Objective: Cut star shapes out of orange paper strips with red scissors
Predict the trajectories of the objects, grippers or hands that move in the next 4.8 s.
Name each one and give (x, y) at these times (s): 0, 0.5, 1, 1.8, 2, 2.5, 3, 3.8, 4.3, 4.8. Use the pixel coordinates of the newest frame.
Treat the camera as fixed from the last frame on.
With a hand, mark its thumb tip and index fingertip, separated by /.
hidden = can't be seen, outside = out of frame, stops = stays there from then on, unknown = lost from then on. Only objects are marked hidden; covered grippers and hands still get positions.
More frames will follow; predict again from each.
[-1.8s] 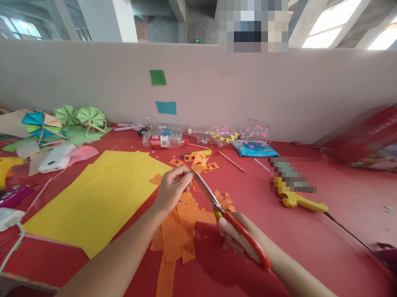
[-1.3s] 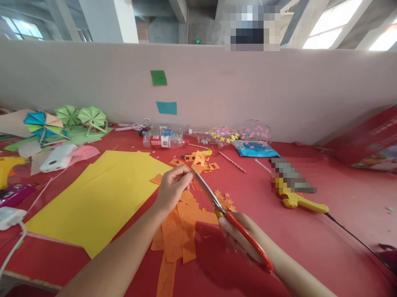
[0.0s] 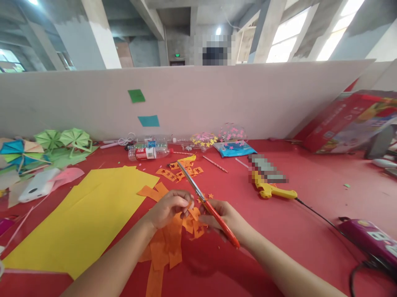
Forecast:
red-handled scissors: (210, 207) (224, 195) (220, 195) (218, 198) (217, 196) (216, 200) (214, 201) (209, 215) stops
long orange paper strip: (162, 189) (162, 189) (162, 189) (158, 195) (166, 177) (191, 222) (187, 226) (170, 194) (165, 187) (166, 185)
small orange paper scrap: (193, 216) (204, 197) hidden hidden hidden hidden hidden hidden hidden hidden
left hand: (188, 205)/(185, 210) (197, 195)/(193, 202) (207, 199)/(202, 204) (170, 197)/(172, 196) (174, 182)/(173, 182) (205, 206)/(205, 214) (203, 212)/(202, 213) (175, 182)/(173, 188) stops
right hand: (199, 219)/(204, 219) (211, 203)/(222, 209) (207, 201)/(213, 205) (205, 200)/(210, 207) (206, 200)/(211, 207) (203, 204)/(209, 210) (205, 208)/(211, 213) (194, 221)/(214, 225) (193, 223)/(215, 228) (194, 217)/(209, 233)

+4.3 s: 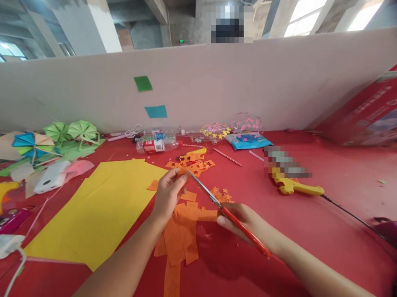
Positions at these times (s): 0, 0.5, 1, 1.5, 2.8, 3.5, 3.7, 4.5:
long orange paper strip: (181, 181) (182, 179) (181, 181) (178, 182) (178, 185) (192, 196) (192, 196) (188, 198)
right hand: (211, 220)/(234, 226) (213, 214)/(228, 230) (212, 214)/(229, 228) (212, 214)/(230, 228) (211, 216)/(231, 226) (215, 213)/(227, 233) (214, 214)/(228, 234) (211, 211)/(229, 229)

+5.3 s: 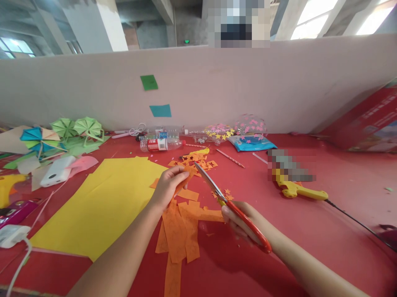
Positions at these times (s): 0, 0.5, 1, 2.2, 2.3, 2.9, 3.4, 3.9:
red-handled scissors: (231, 206) (230, 207) (249, 194) (229, 212) stops
long orange paper strip: (178, 190) (208, 217) (208, 189) (169, 163) (170, 163) (172, 164) (170, 161) (170, 161)
left hand: (188, 171)/(185, 178) (218, 214)/(211, 220) (222, 206)/(219, 213) (183, 168)/(182, 176) (183, 168)/(181, 176) (186, 170)/(185, 178) stops
right hand: (215, 206)/(232, 221) (220, 218)/(230, 221) (227, 196)/(240, 209) (216, 214)/(228, 230) (216, 214)/(228, 230) stops

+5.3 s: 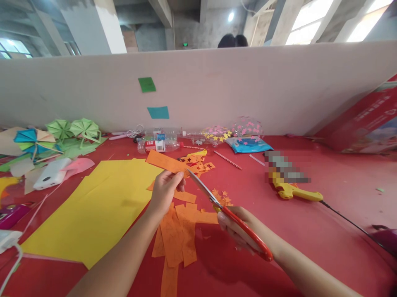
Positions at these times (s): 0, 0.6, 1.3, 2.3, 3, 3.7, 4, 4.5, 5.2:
long orange paper strip: (167, 163) (166, 163) (164, 170) (165, 187) (165, 186) (165, 172) (171, 156) (175, 157) (182, 152)
left hand: (182, 172)/(182, 181) (181, 173)/(180, 182) (182, 175)/(184, 184) (184, 178)/(189, 189) (185, 177)/(190, 188) (183, 175)/(183, 185) (179, 171)/(180, 176) (180, 172)/(181, 179) (183, 172)/(183, 179)

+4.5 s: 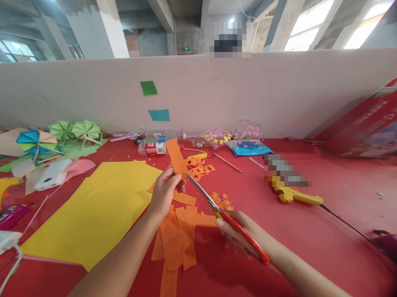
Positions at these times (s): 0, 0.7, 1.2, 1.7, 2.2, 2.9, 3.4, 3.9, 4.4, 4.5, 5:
long orange paper strip: (176, 159) (183, 155) (186, 155) (187, 155) (188, 156) (188, 157) (187, 158) (181, 156) (186, 159) (186, 159) (172, 159)

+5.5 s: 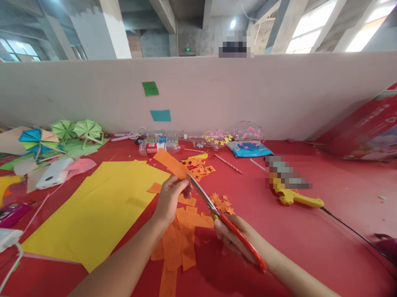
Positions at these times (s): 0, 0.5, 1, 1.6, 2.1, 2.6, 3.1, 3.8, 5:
long orange paper strip: (172, 164) (172, 163) (173, 163) (173, 163) (175, 160) (197, 165) (202, 169) (206, 172) (205, 177)
left hand: (188, 180)/(188, 186) (188, 180)/(189, 187) (187, 180)/(189, 186) (188, 180)/(190, 185) (186, 180)/(188, 186) (180, 175)/(180, 180) (182, 175)/(182, 181) (183, 177)/(182, 186) (183, 177)/(182, 186)
right hand: (209, 216)/(224, 239) (209, 216)/(226, 237) (210, 216)/(226, 238) (208, 216)/(228, 239) (208, 218)/(228, 237) (207, 221)/(227, 236) (208, 221)/(225, 238) (208, 220)/(228, 238) (208, 225)/(227, 237)

